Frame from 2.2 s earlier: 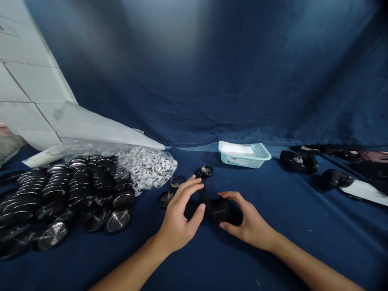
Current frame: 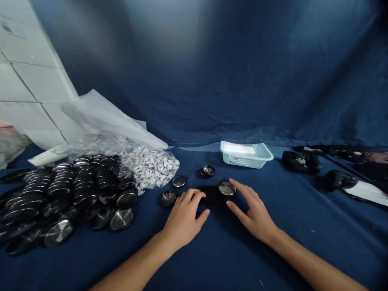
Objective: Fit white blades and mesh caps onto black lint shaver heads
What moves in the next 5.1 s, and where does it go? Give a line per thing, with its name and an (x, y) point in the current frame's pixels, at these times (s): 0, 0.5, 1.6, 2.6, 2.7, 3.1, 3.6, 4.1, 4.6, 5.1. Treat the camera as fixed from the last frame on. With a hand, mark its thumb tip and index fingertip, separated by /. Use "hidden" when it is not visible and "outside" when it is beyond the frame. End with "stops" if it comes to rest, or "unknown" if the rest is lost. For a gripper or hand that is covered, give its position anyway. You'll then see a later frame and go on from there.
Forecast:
black lint shaver with silver mesh cap: (216, 195) (215, 195) (218, 193) (216, 194) (216, 194) (220, 199) (229, 202) (226, 205) stops
left hand: (206, 210)/(208, 198) (206, 210)/(207, 196) (205, 207)/(208, 188) (204, 206)/(206, 196) (205, 206)/(206, 197) (203, 206)/(209, 198) (222, 231)/(221, 216) (232, 253)/(224, 219) (232, 254)/(224, 222) (230, 250)/(224, 219)
right hand: (231, 201)/(230, 182) (231, 205)/(228, 186) (231, 202)/(231, 187) (233, 205)/(231, 187) (233, 203)/(232, 186) (235, 192)/(232, 184) (235, 207)/(242, 178) (229, 210)/(231, 185) stops

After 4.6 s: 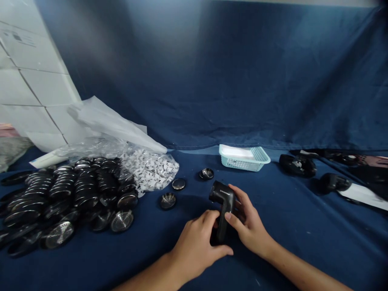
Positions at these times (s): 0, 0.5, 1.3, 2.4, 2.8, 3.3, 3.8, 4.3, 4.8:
black lint shaver with silver mesh cap: (224, 207) (223, 208) (223, 209) (221, 217) (222, 216) (222, 213) stops
left hand: (230, 255)/(222, 223) (228, 251)/(222, 221) (225, 248)/(223, 219) (242, 258)/(234, 233) (240, 256)/(232, 231) (240, 268)/(225, 233) (239, 275)/(221, 243) (242, 275)/(220, 244) (239, 263)/(218, 238)
right hand: (227, 213)/(229, 188) (226, 212)/(228, 187) (227, 212)/(228, 188) (225, 211)/(216, 194) (226, 211)/(218, 192) (225, 221)/(222, 190) (224, 220)/(222, 191) (222, 218)/(221, 192) (225, 217)/(220, 188)

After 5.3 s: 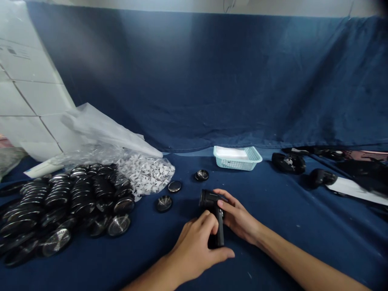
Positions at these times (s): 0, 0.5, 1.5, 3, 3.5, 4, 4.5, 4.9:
black lint shaver with silver mesh cap: (216, 212) (219, 211) (216, 210) (219, 207) (219, 208) (219, 211) (220, 214) (222, 218)
left hand: (231, 256)/(214, 237) (230, 257)/(215, 239) (228, 255)/(213, 231) (201, 202)/(199, 189) (202, 209)/(200, 189) (205, 215)/(199, 187) (213, 227)/(198, 186) (215, 234)/(198, 186)
right hand: (220, 202)/(215, 191) (221, 206)/(218, 192) (222, 209)/(215, 189) (222, 201)/(207, 214) (224, 199)/(209, 215) (224, 199)/(208, 214) (224, 200)/(206, 213) (224, 202)/(209, 206)

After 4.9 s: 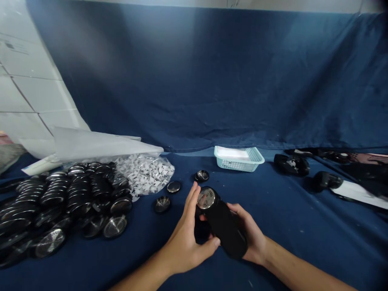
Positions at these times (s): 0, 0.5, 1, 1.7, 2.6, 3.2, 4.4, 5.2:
black lint shaver with silver mesh cap: (222, 222) (222, 223) (222, 225) (221, 225) (222, 225) (223, 226) (223, 226) (230, 235)
left hand: (214, 239)/(197, 188) (211, 242)/(211, 198) (212, 241)/(214, 200) (211, 241)/(216, 202) (197, 218)/(200, 196) (220, 247)/(219, 209) (208, 226)/(198, 193) (207, 225)/(204, 197)
right hand: (225, 205)/(209, 209) (223, 206)/(206, 217) (222, 206)/(206, 219) (222, 206)/(208, 217) (223, 206)/(208, 222) (223, 207)/(209, 228) (223, 206)/(206, 217) (223, 209)/(206, 221)

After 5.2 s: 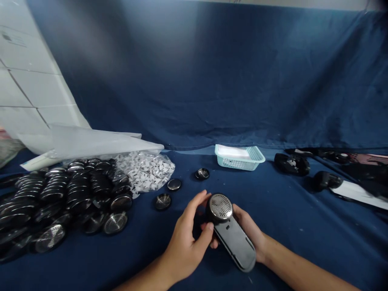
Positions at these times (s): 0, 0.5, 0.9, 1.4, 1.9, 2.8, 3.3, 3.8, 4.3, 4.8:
black lint shaver with silver mesh cap: (230, 232) (229, 231) (227, 228) (227, 229) (226, 226) (227, 227) (227, 227) (226, 227) (221, 226) (216, 217)
left hand: (208, 222)/(205, 194) (207, 219)/(207, 196) (220, 245)/(208, 194) (206, 215)/(201, 188) (216, 234)/(205, 191) (216, 234)/(203, 190) (218, 241)/(205, 191) (222, 248)/(205, 191) (215, 241)/(205, 188) (207, 220)/(197, 184)
right hand: (224, 207)/(206, 219) (222, 207)/(206, 221) (224, 204)/(207, 213) (221, 206)/(205, 221) (222, 205)/(206, 213) (222, 205)/(206, 214) (222, 205)/(205, 213) (222, 205)/(205, 215) (223, 202)/(205, 216) (225, 209)/(210, 196)

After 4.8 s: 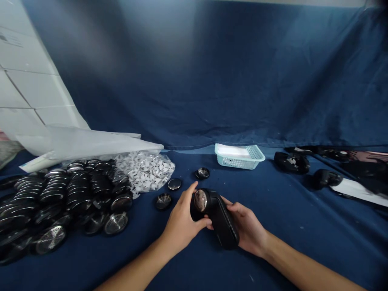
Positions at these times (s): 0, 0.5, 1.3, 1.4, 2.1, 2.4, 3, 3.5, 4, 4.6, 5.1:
black lint shaver with silver mesh cap: (217, 217) (218, 219) (221, 224) (221, 223) (222, 217) (222, 212) (203, 199) stops
left hand: (208, 220)/(198, 183) (205, 222)/(205, 190) (206, 225)/(210, 198) (208, 227)/(211, 199) (205, 214)/(203, 187) (208, 209)/(201, 186) (194, 192)/(187, 185) (193, 192)/(186, 185) (195, 196)/(189, 185) (198, 198)/(189, 184) (196, 196)/(188, 185)
right hand: (226, 208)/(211, 196) (222, 209)/(210, 197) (222, 213)/(211, 201) (223, 214)/(211, 202) (226, 201)/(208, 210) (231, 194)/(208, 217) (227, 199)/(221, 186) (219, 213)/(219, 199) (220, 213)/(219, 198) (221, 208)/(218, 196) (221, 209)/(215, 195)

